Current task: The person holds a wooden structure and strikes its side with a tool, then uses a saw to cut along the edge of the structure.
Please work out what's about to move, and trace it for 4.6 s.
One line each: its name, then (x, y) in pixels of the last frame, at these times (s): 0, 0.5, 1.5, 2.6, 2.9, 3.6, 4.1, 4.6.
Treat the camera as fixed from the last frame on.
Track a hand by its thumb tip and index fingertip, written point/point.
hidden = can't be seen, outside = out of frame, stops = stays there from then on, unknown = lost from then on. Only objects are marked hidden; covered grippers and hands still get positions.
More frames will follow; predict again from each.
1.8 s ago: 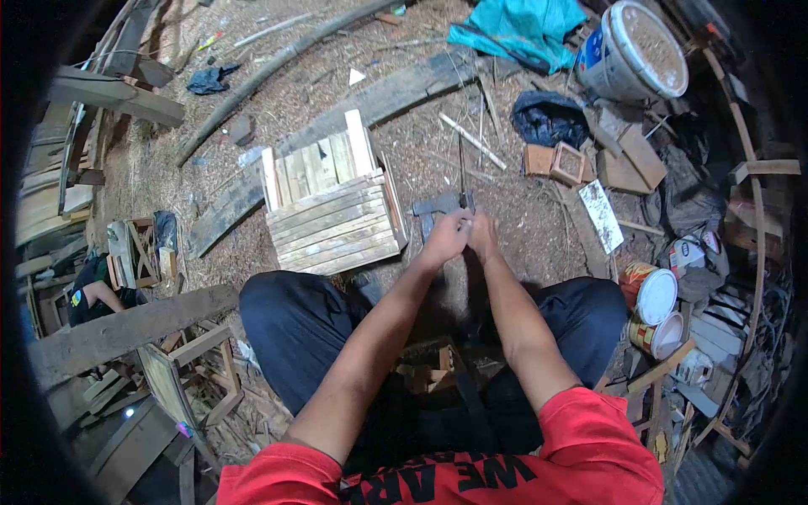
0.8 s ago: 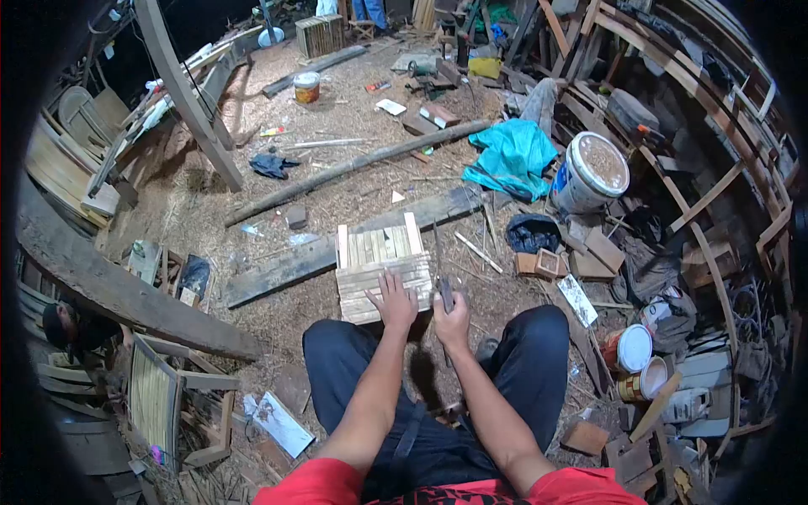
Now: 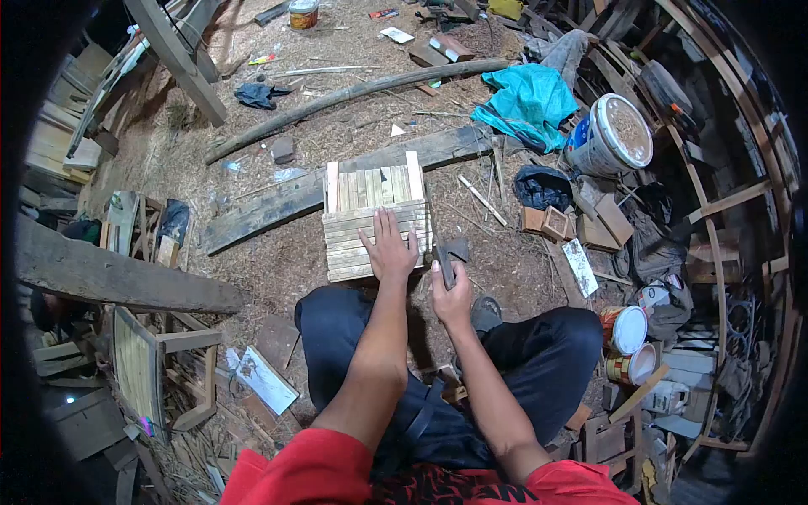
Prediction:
hand saw with dark handle: (441, 250) (436, 237) (442, 255) (438, 242) (438, 237) (439, 246) (437, 239) (433, 213)
right hand: (434, 265)/(439, 270) (433, 252)/(435, 258) (437, 272)/(438, 274) (432, 258)/(437, 269) (433, 255)/(433, 274) (433, 269)/(433, 282) (432, 262)/(433, 274) (429, 238)/(429, 251)

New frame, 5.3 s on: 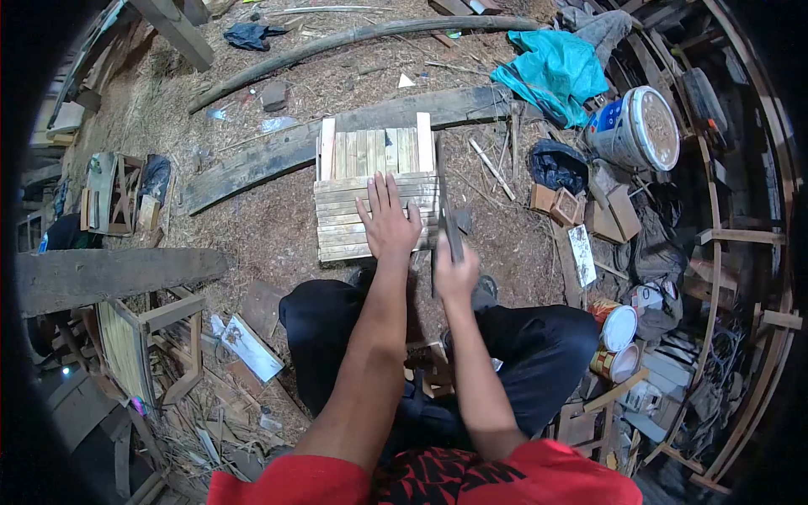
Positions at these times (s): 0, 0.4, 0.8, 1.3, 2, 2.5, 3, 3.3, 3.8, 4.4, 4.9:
hand saw with dark handle: (448, 215) (453, 219) (453, 227) (449, 222) (446, 201) (449, 230) (451, 241) (451, 225) (450, 251) (448, 198) (450, 217)
right hand: (442, 238)/(440, 249) (448, 241)/(444, 256) (444, 255)/(443, 270) (439, 240)/(438, 254) (436, 218)/(438, 228) (441, 256)/(441, 267) (444, 272)/(446, 285) (443, 247)/(447, 267) (442, 278)/(444, 290) (440, 215)/(437, 229) (443, 245)/(442, 256)

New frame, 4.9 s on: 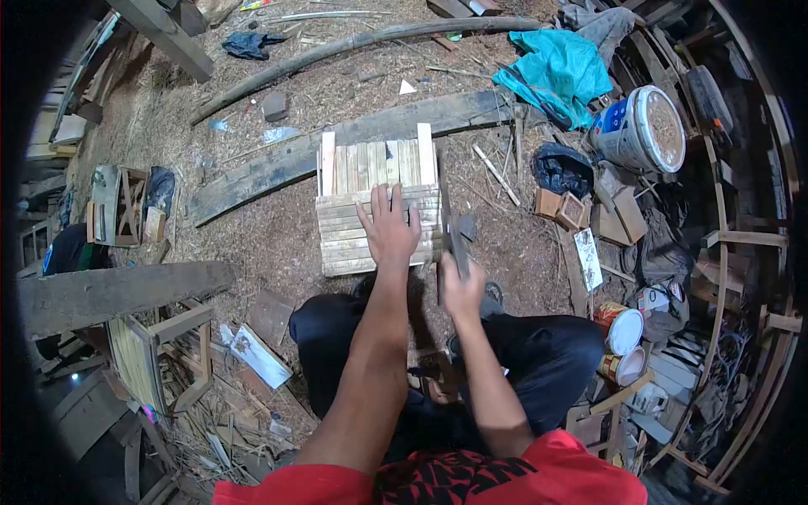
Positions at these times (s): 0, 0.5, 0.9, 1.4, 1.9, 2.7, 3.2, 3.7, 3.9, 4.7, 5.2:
hand saw with dark handle: (452, 232) (450, 258) (453, 255) (445, 242) (448, 214) (448, 219) (452, 246) (454, 251) (448, 210) (448, 212) (454, 261)
right hand: (445, 261)/(444, 271) (441, 287)/(443, 297) (445, 284)/(447, 300) (435, 264)/(436, 278) (442, 229)/(442, 246) (441, 235)/(440, 250) (445, 275)/(447, 290) (445, 277)/(445, 289) (441, 226)/(441, 239) (442, 231)/(441, 243) (449, 280)/(448, 292)

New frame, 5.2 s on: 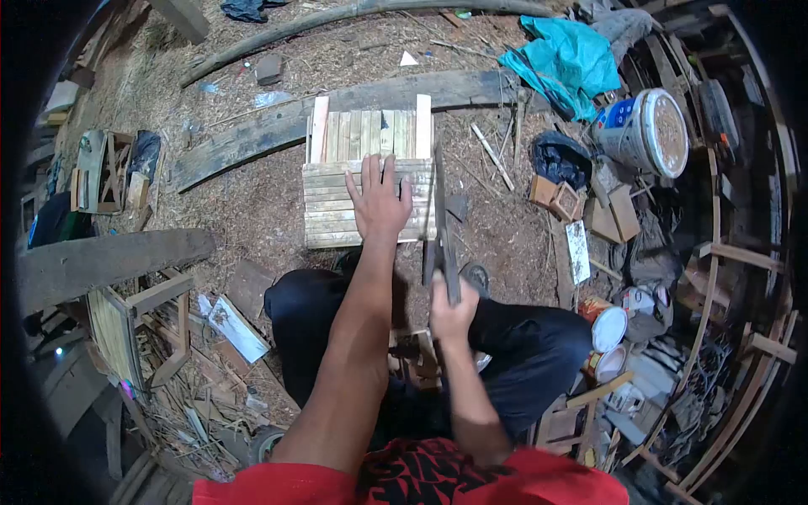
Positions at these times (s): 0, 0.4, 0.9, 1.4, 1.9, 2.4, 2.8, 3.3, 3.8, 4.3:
hand saw with dark handle: (446, 242) (443, 245) (446, 233) (444, 190) (444, 196) (443, 184) (441, 168) (444, 177) (442, 183) (445, 169)
right hand: (439, 262)/(436, 275) (433, 278)/(433, 288) (435, 262)/(435, 273) (436, 214)/(436, 224) (433, 214)/(432, 226) (435, 201)/(433, 211) (432, 185)/(432, 197) (435, 194)/(437, 208) (432, 196)/(430, 203) (437, 191)/(435, 199)

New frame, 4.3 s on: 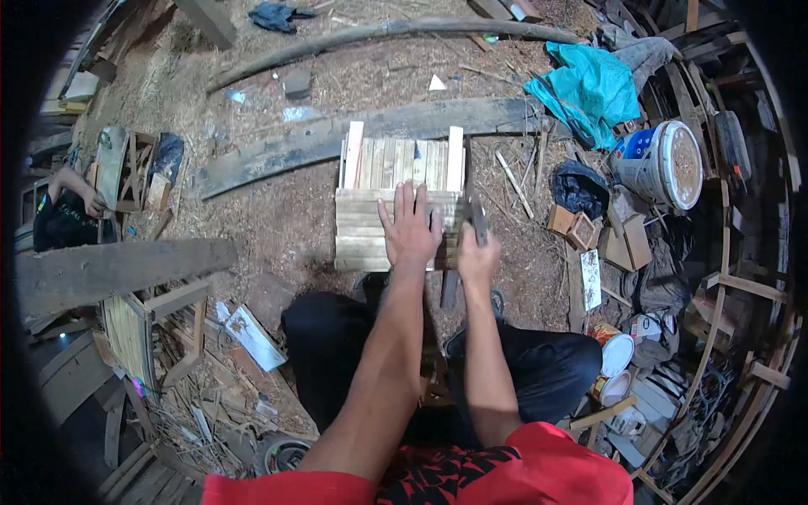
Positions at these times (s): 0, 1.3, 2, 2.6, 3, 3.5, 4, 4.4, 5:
hand saw with dark handle: (475, 205) (472, 257) (466, 287) (476, 241) (474, 241) (475, 230) (472, 251) stops
right hand: (467, 226)/(463, 233) (461, 279)/(456, 291) (454, 308)/(451, 320) (465, 261)/(462, 275) (465, 262)/(462, 273) (468, 245)/(465, 257) (463, 274)/(461, 285) (463, 265)/(461, 276) (464, 263)/(462, 274)

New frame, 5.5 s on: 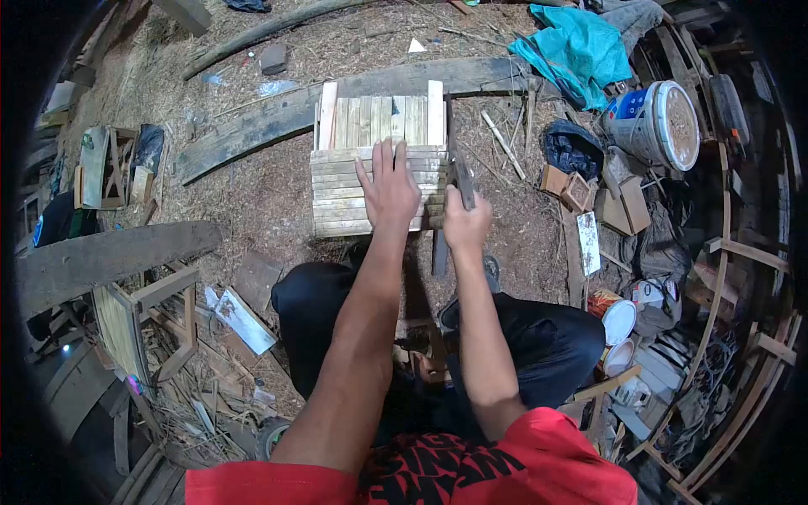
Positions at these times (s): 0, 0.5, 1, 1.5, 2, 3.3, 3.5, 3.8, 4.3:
hand saw with dark handle: (458, 169) (459, 192) (460, 232) (460, 207) (459, 173) (507, 197) (489, 200) (457, 246) (461, 257)
left hand: (405, 169)/(399, 142) (406, 169)/(400, 145) (405, 163)/(399, 139) (405, 165)/(399, 140) (406, 164)/(401, 140) (412, 168)/(399, 143) (415, 172)/(400, 144) (407, 197)/(397, 166) (398, 173)/(368, 148)
right hand: (451, 193)/(451, 210) (448, 213)/(447, 226) (452, 256)/(453, 272) (455, 229)/(453, 242) (452, 189)/(451, 204) (503, 214)/(500, 229) (476, 218)/(472, 237) (444, 276)/(442, 285) (450, 279)/(447, 292)

